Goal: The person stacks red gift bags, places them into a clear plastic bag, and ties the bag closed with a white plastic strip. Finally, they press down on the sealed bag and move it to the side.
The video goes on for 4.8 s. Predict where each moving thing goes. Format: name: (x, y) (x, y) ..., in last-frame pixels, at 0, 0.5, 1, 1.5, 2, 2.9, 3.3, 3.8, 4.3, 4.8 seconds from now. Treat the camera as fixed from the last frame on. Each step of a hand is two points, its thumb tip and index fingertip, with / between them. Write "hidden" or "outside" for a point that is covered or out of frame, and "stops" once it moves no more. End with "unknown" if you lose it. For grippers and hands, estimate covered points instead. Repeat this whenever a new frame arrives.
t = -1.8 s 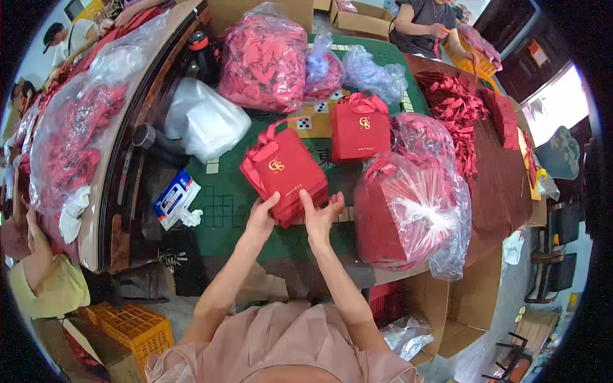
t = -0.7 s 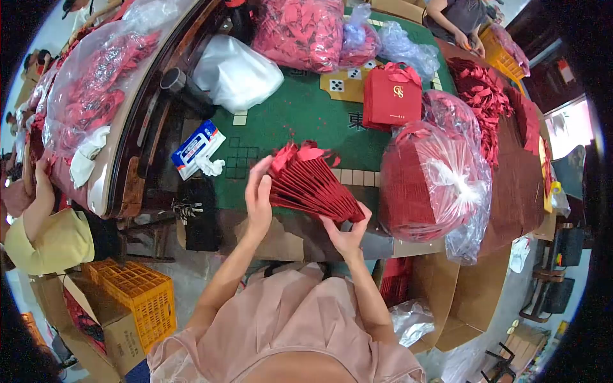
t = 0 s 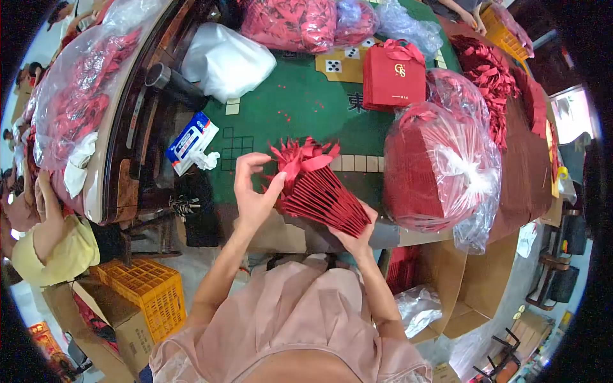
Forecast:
left hand: (279, 173)/(266, 158) (291, 181)/(295, 168) (291, 180)/(292, 174) (286, 183)/(289, 180) (275, 174)/(271, 175) (272, 153)/(271, 149) (302, 171)/(316, 150) (286, 170)/(313, 150) (288, 168)/(315, 150) (316, 216)/(340, 171)

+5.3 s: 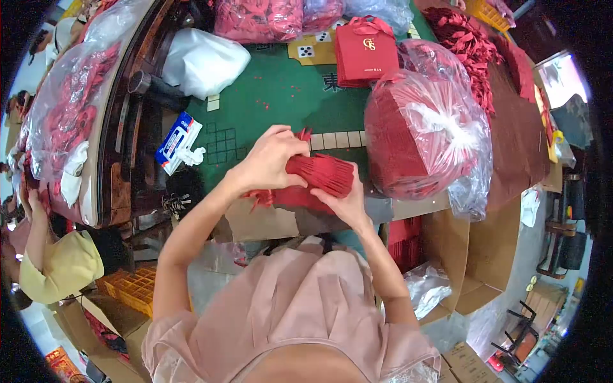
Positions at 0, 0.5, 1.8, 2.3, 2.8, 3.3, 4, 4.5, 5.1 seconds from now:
stack of red gift bags with ribbon handles: (308, 180) (286, 199) (305, 161) (314, 151) (313, 146) (316, 140) stops
left hand: (302, 183)/(304, 159) (296, 198)/(310, 173) (282, 144)/(285, 144) (296, 136)/(284, 130) (297, 133)/(290, 135) (300, 132)/(287, 136) (350, 63)/(335, 77) (362, 66)/(348, 68) (356, 59)/(355, 58)
right hand: (314, 191)/(337, 162) (306, 210)/(321, 173) (323, 172)/(332, 152) (337, 134)/(340, 128) (332, 156)/(355, 135) (320, 163)/(327, 141) stops

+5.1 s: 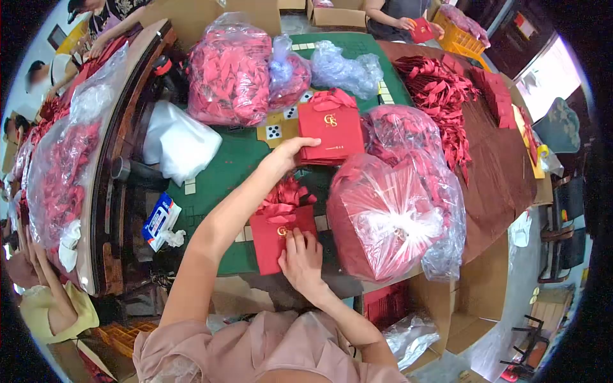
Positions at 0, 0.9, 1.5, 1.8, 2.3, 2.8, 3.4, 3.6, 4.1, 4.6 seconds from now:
stack of red gift bags with ribbon handles: (330, 128) (191, 238) (200, 250) (199, 250) (199, 250) (199, 261) (207, 271) (209, 286) (218, 297) (217, 308)
left hand: (319, 142)/(320, 138) (191, 254)/(169, 227) (207, 267)/(187, 251) (209, 266)/(185, 248) (202, 259)/(183, 245) (194, 276)/(204, 264) (212, 292)/(227, 276) (226, 308)/(233, 283) (224, 326)/(221, 326) (178, 284)/(172, 277)

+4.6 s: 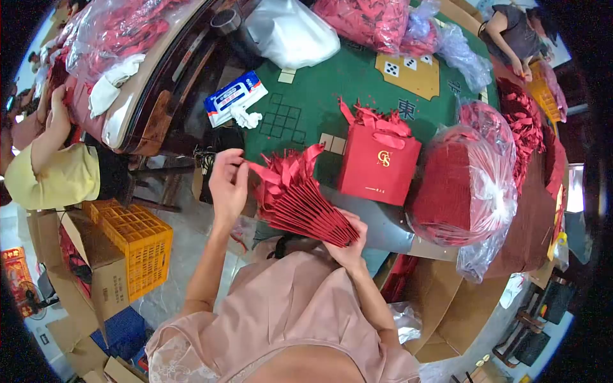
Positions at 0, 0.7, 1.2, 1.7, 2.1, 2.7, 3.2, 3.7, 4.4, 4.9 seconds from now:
stack of red gift bags with ribbon handles: (299, 206) (310, 210) (309, 207) (336, 225) (357, 192) (386, 162) (389, 159) (384, 157) (386, 162) (383, 163)
right hand: (317, 236)/(345, 218) (312, 243)/(348, 217) (315, 242)/(341, 216) (340, 240)/(356, 190) (394, 227)/(399, 185) (440, 190)/(430, 173) (419, 213)/(414, 196) (401, 206)/(400, 190) (394, 210)/(411, 191) (399, 211)/(406, 190)

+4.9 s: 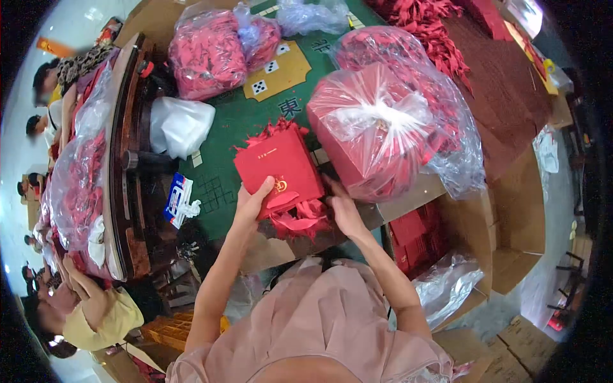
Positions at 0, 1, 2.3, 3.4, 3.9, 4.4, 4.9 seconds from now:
left hand: (272, 178)/(266, 171) (271, 173)/(263, 169) (268, 188)/(259, 183) (276, 235)/(273, 234) (250, 199)/(247, 188) (265, 189)/(274, 182) (268, 190)/(267, 179)
right hand: (329, 199)/(325, 175) (299, 163)/(308, 136) (294, 167)/(298, 143) (296, 165)/(305, 142) (297, 167)/(305, 141) (292, 169)/(307, 145) (298, 171)/(313, 149)

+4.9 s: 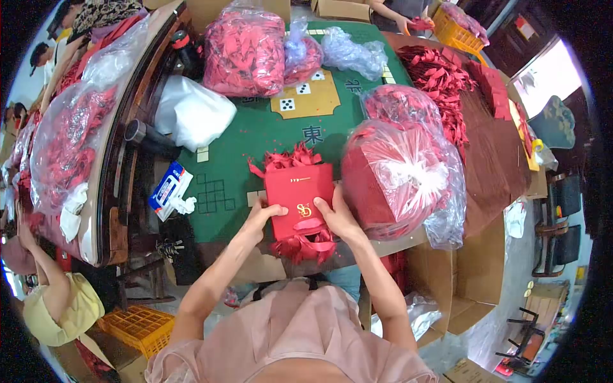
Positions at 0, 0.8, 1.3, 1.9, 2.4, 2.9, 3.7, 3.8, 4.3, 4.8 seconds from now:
stack of red gift bags with ribbon handles: (301, 203) (285, 209) (281, 227) (317, 191) (375, 148) (360, 148) (370, 143) (370, 143) (376, 144) (414, 147)
left hand: (285, 209)/(278, 197) (267, 210)/(271, 202) (261, 239)/(261, 213) (261, 201)/(283, 173) (322, 149)/(346, 146) (305, 150)/(324, 139) (326, 135)/(345, 131) (327, 135)/(347, 131) (333, 136)/(356, 134) (382, 133)/(391, 140)
right hand: (316, 198)/(331, 181) (302, 210)/(316, 192) (303, 231)/(319, 202) (451, 201)/(445, 194) (420, 192)/(409, 190) (408, 199)/(401, 194) (398, 210)/(391, 199) (399, 209)/(392, 198) (435, 196)/(438, 184) (433, 204)/(447, 187)

